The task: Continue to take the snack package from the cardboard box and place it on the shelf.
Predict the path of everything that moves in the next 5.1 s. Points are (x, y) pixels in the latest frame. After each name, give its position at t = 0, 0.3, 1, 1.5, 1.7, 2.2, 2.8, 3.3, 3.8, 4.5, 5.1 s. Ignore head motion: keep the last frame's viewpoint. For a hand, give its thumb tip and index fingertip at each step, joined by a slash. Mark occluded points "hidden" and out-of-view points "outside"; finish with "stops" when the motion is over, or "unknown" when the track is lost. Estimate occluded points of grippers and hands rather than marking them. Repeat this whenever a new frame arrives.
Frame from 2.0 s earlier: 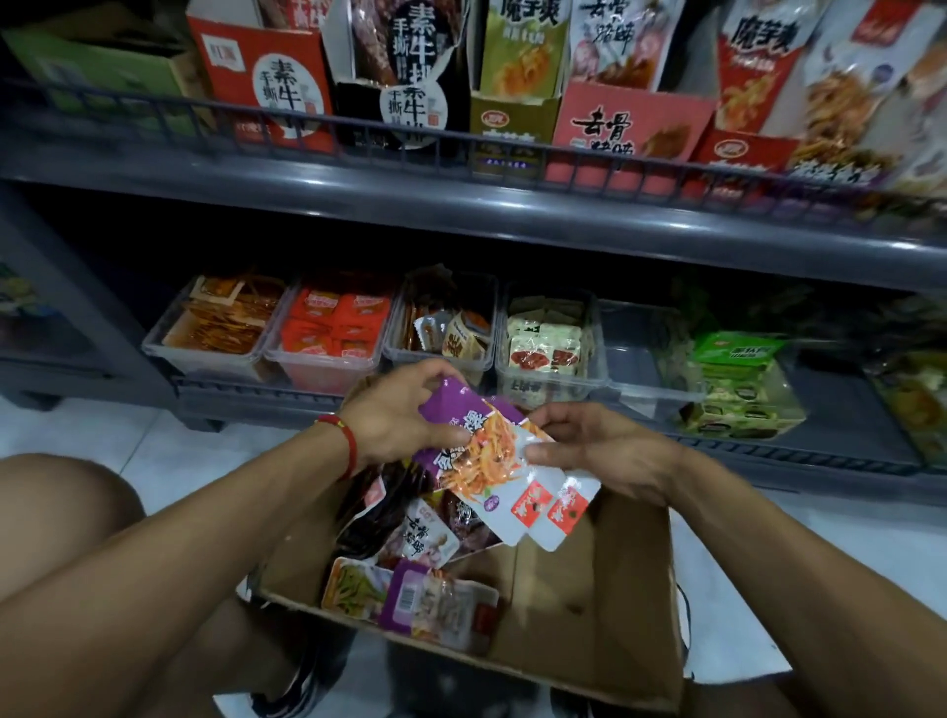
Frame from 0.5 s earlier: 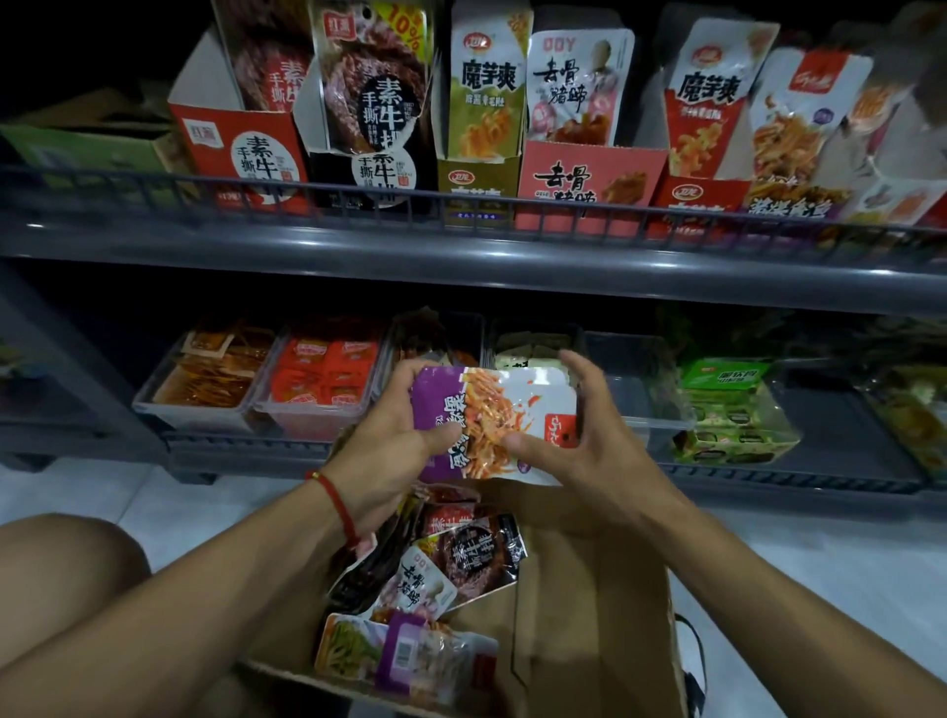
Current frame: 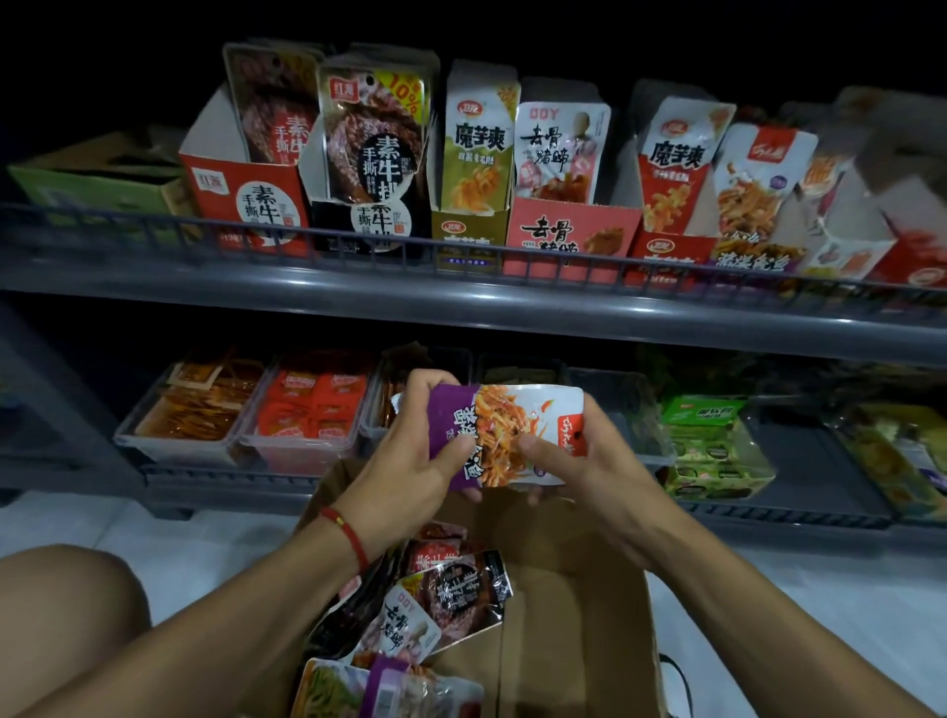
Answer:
purple and white snack packets: (506, 435) (525, 406) (866, 121) (781, 152) (768, 168) (752, 194) (767, 199) stops
black vegetarian steak packet: (459, 595) (459, 595) (459, 595) (459, 595) (459, 595) (459, 595) (459, 595) (459, 595) (459, 595) (462, 627) (482, 519)
red vegetarian steak packet: (435, 554) (435, 554) (435, 554) (435, 554) (435, 554) (435, 554) (435, 554) (435, 554) (435, 554) (450, 566) (469, 581)
left hand: (474, 435)/(463, 392) (486, 404)/(477, 369) (687, 245)/(693, 148) (706, 221)/(725, 138) (714, 223)/(733, 153) (748, 234)/(746, 132) (637, 308)/(689, 295) (345, 608)/(317, 626) (379, 592)/(392, 583) (407, 615)/(427, 582) (444, 511)/(449, 490)
right hand: (517, 439)/(534, 402) (534, 423)/(557, 372) (900, 137)/(940, 45) (805, 148)/(782, 86) (793, 163)/(775, 102) (762, 208)/(819, 128) (782, 244)/(784, 210) (487, 604)/(466, 554) (471, 609)/(467, 538) (487, 642)/(482, 581) (512, 532)/(507, 528)

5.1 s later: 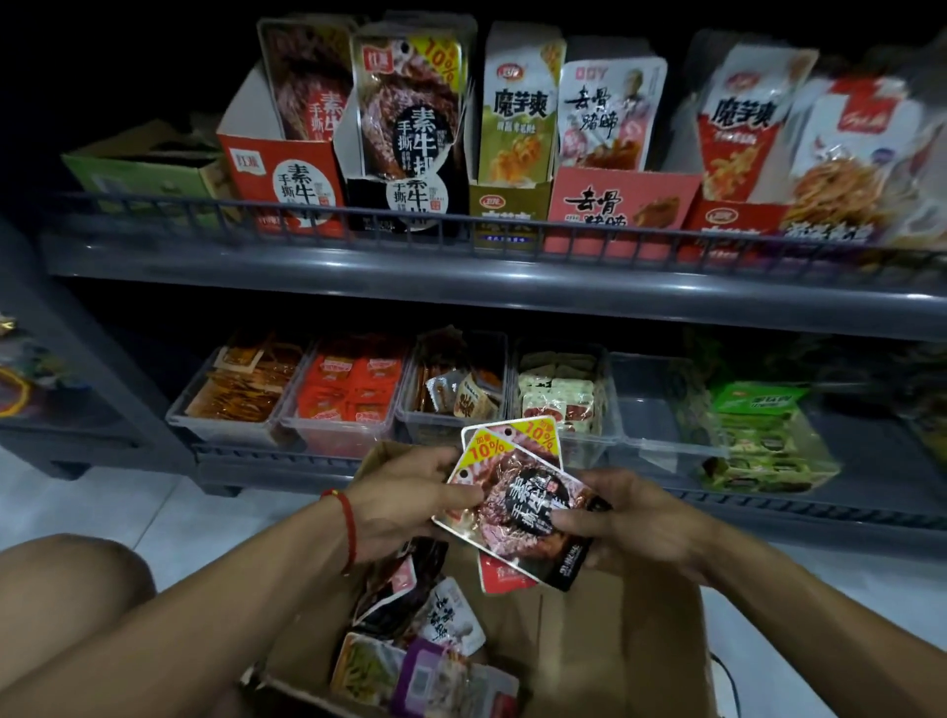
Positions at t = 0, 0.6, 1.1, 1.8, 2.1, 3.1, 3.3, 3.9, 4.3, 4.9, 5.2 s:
black vegetarian steak packet: (521, 508) (501, 429) (428, 312) (409, 116) (416, 120) (403, 113) stops
red vegetarian steak packet: (507, 570) (437, 427) (335, 316) (303, 289) (313, 287) (282, 64) (302, 98) (302, 87) stops
white and pink pork trotter packet: hidden hidden hidden hidden hidden hidden hidden hidden hidden (425, 547) (453, 564)
left hand: (483, 498)/(487, 477) (478, 451)/(461, 383) (380, 327)/(354, 289) (299, 276)/(277, 253) (305, 280)/(290, 256) (243, 263)/(192, 236) (251, 276)/(208, 243) (325, 373)/(330, 360) (350, 540)/(368, 530) (366, 525)/(384, 499) (365, 525)/(384, 495)
right hand: (553, 522)/(547, 518) (507, 453)/(550, 508) (450, 283)/(454, 174) (416, 93)/(444, 28) (426, 77)/(476, 11) outside (312, 36)/(312, 5) (297, 189)/(296, 186) (424, 545)/(442, 538) (429, 547)/(426, 556) (460, 563)/(475, 551)

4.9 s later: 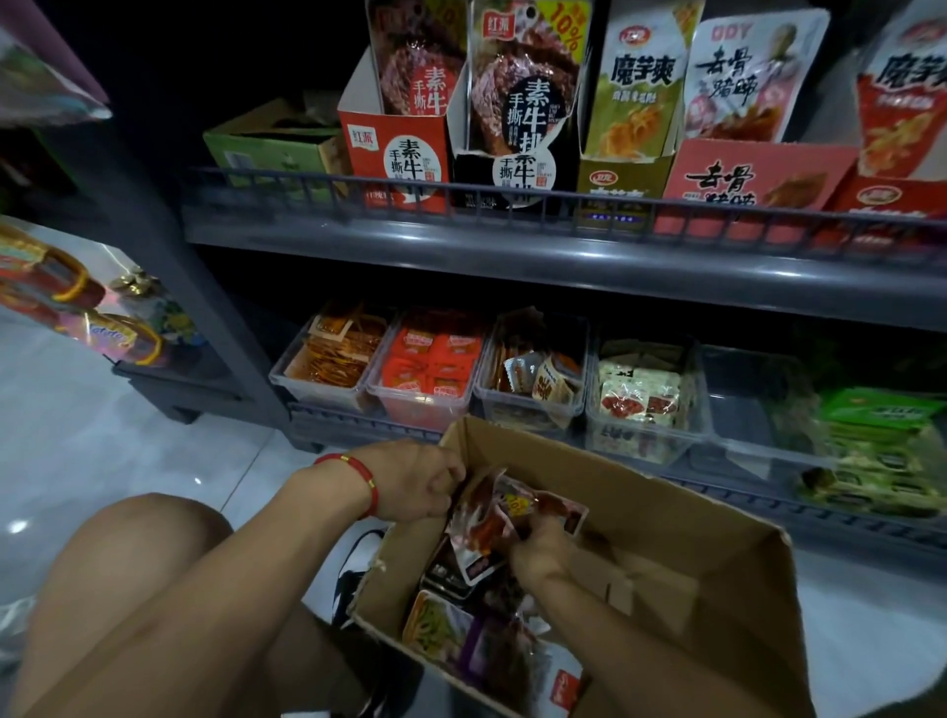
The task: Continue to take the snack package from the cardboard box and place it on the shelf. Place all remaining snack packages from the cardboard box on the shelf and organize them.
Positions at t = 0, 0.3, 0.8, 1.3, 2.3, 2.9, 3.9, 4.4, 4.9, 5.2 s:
black vegetarian steak packet: hidden hidden (649, 614) (708, 510) (645, 236) (514, 33) (516, 88) stops
white and pink pork trotter packet: (496, 526) (522, 545) (618, 549) (606, 447) (503, 287) (410, 236) (492, 272) (591, 287) (809, 15) (752, 90)
left hand: (448, 497)/(463, 474) (446, 497)/(464, 470) (517, 513)/(535, 482) (604, 458)/(585, 423) (506, 333)/(495, 289) (416, 276)/(390, 237) (450, 257)/(428, 233) (546, 339)/(541, 257) (531, 321)/(530, 249) (527, 325)/(533, 253)
right hand: (499, 525)/(496, 534) (529, 545)/(544, 536) (639, 527)/(646, 551) (705, 469)/(692, 445) (694, 230)/(758, 49) (542, 17)/outside (540, 258)/(533, 243) (620, 260)/(626, 215) outside (778, 42)/(804, 15)

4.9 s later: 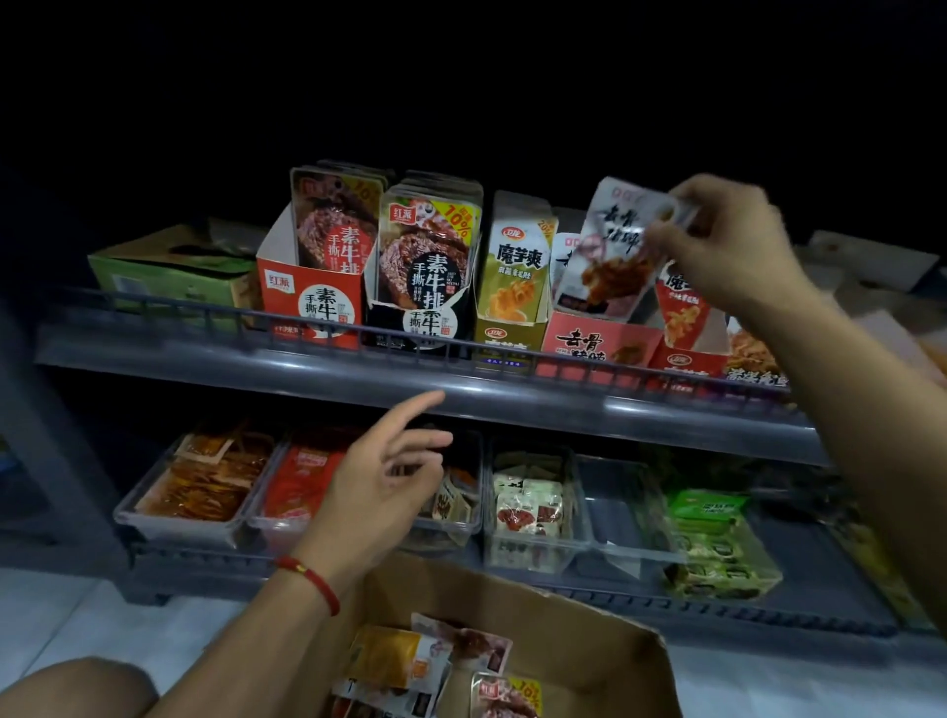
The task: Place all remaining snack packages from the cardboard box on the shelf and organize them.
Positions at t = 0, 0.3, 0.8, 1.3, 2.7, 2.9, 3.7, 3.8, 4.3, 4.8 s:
white and pink pork trotter packet: (621, 252) (593, 282) stops
white packet with green vegetable picture: hidden hidden hidden hidden (502, 597) (568, 566) outside outside (815, 309) (800, 320)
white and pink pork trotter packet: hidden hidden hidden hidden (440, 636) (441, 557) (764, 489) (780, 464) (775, 425) (758, 426)
left hand: (439, 457)/(437, 392) (435, 460)/(440, 396) (431, 473)/(434, 407) (413, 678)/(428, 641) (426, 598)/(426, 555) (418, 559)/(417, 547) (709, 440)/(730, 421) (714, 434)/(761, 405) (712, 399)/(766, 388) (703, 404)/(756, 392)
right hand: (650, 221)/(655, 208) (605, 256)/(618, 241) (601, 253)/(626, 223) (478, 637)/(491, 629) (521, 617)/(516, 605) (587, 588)/(578, 568) outside outside (828, 277)/(846, 263) (817, 296)/(836, 272)

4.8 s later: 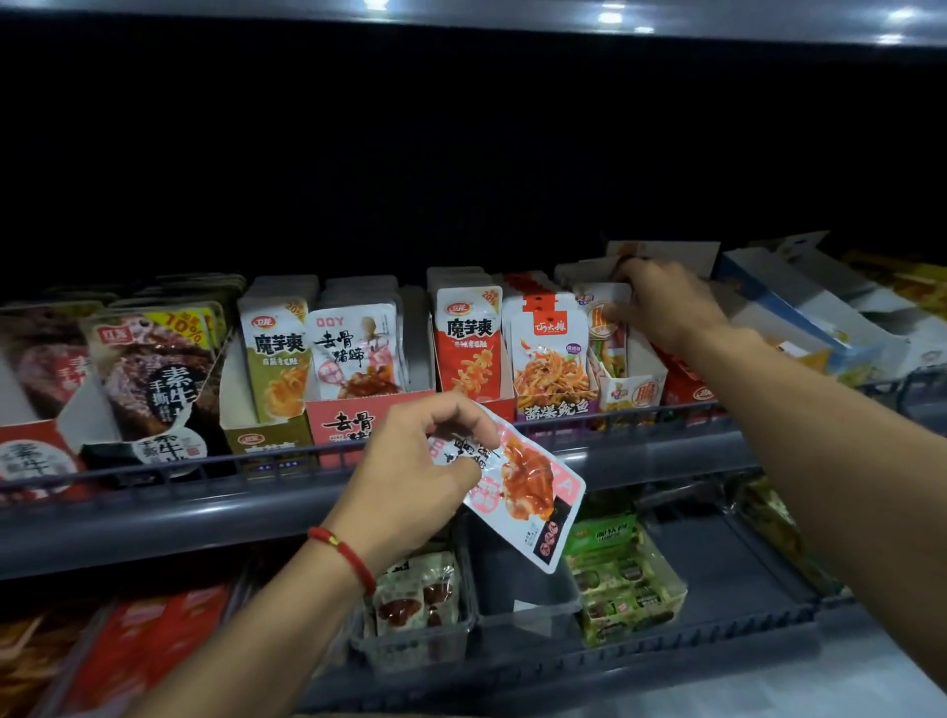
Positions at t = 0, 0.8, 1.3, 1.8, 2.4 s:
white and pink pork trotter packet: (511, 483) (375, 512) (226, 637) (338, 296) (353, 351)
left hand: (461, 468)/(492, 449) (312, 487)/(292, 416) (202, 574)/(195, 505) (99, 550)/(79, 502) (114, 551)/(86, 513)
right hand: (606, 307)/(617, 279) (415, 534)/(408, 499) (204, 588)/(189, 482) (369, 264)/(370, 235) (370, 318)/(391, 307)

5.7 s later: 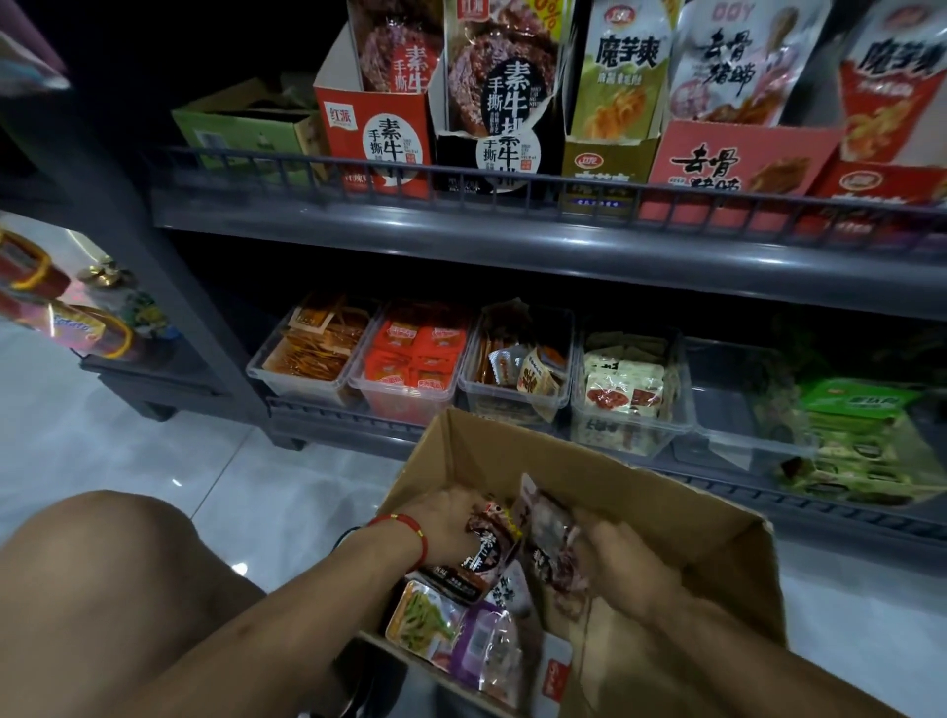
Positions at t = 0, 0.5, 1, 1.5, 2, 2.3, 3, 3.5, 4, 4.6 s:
white and pink pork trotter packet: (545, 521) (631, 475) (648, 430) (776, 134) (747, 47) (738, 51) (726, 39) stops
black vegetarian steak packet: (555, 560) (542, 458) (561, 391) (528, 295) (525, 290) (530, 282) (510, 232) (521, 34) (500, 55) (500, 55)
left hand: (479, 539)/(484, 505) (558, 533)/(555, 420) (601, 471)/(598, 412) (533, 360)/(539, 292) (488, 317)/(475, 249) (481, 282)/(465, 248) (422, 208)/(398, 203) (371, 211)/(347, 200) (429, 313)/(428, 293) (446, 519)/(457, 496)
right hand: (570, 539)/(560, 530) (634, 483)/(629, 460) (623, 461)/(625, 432) (863, 82)/(876, 32) (782, 3)/outside (763, 29)/outside (501, 129)/(483, 116) outside (511, 7)/outside (485, 621)/(469, 523)

